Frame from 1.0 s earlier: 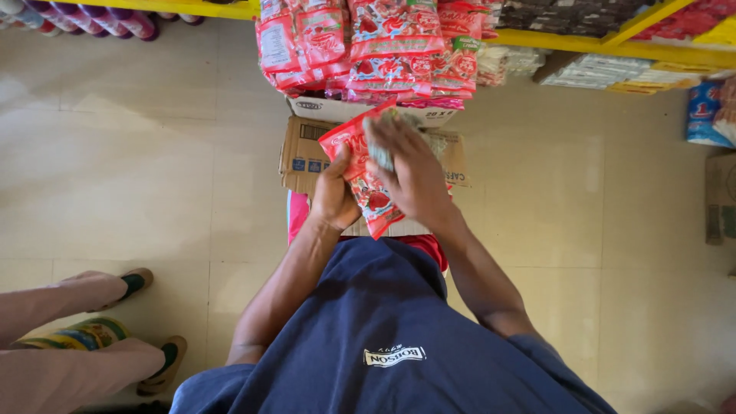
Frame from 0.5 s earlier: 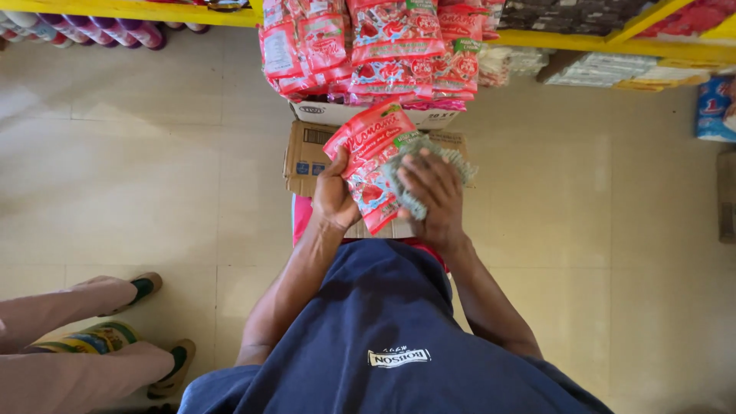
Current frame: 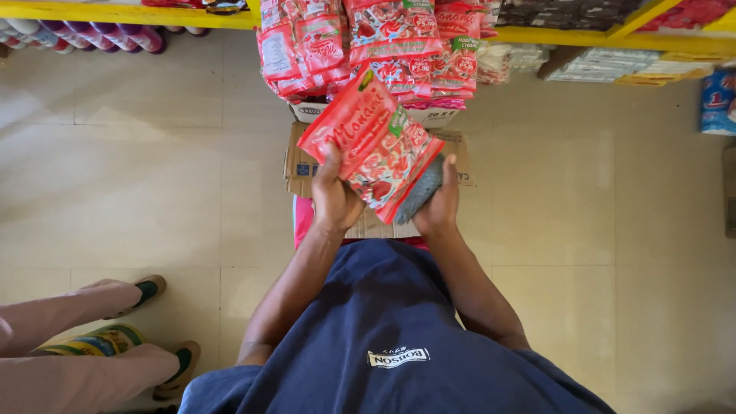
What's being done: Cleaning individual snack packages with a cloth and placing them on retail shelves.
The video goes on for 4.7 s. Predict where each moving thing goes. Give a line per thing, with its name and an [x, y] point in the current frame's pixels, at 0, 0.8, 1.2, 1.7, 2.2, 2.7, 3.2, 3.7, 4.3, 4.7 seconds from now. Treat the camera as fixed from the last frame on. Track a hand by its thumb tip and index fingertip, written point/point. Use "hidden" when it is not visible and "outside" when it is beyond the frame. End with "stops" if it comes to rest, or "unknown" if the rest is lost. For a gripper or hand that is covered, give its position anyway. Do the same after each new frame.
red candy packet: [370, 144] [396, 172] [379, 144] [370, 159] [368, 170] [364, 133] [369, 168] [370, 143] [395, 177] [406, 203]
grey-green cleaning cloth: [421, 189] [455, 122] [399, 172] [433, 147] [386, 136] [385, 154] [385, 118] [420, 182] [471, 129] [401, 167]
left hand: [330, 149]/[351, 135] [364, 178]/[374, 163] [340, 157]/[363, 148] [338, 160]/[359, 151] [343, 155]/[375, 145] [324, 150]/[364, 139] [334, 163]/[360, 151] [334, 162]/[362, 144] [377, 183]/[379, 160] [388, 197]/[394, 167]
right hand: [455, 156]/[431, 149] [435, 130]/[446, 100] [359, 217]/[355, 178] [430, 154]/[423, 137] [357, 166]/[358, 132] [357, 203]/[346, 164] [385, 131]/[378, 113] [438, 140]/[416, 142] [450, 138]/[459, 126] [371, 201]/[367, 164]

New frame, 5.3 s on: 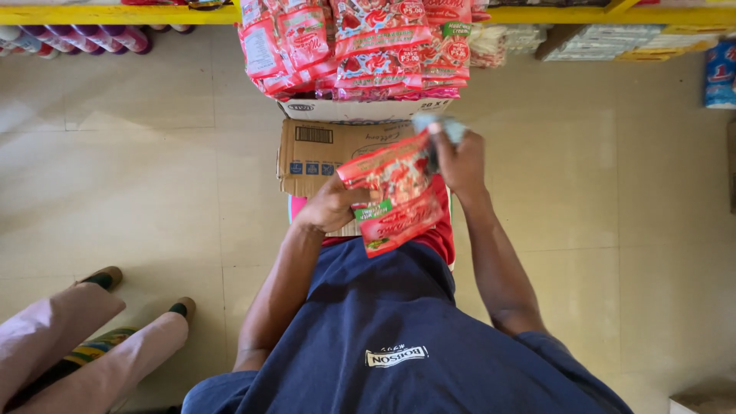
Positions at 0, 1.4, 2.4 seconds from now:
red candy packet: [393, 193] [371, 142] [367, 151]
grey-green cleaning cloth: [440, 130] [405, 160] [428, 163]
left hand: [375, 196]/[383, 165] [369, 180]/[365, 161] [345, 171]/[351, 147]
right hand: [423, 133]/[431, 142] [381, 170]/[400, 139] [439, 134]/[417, 132]

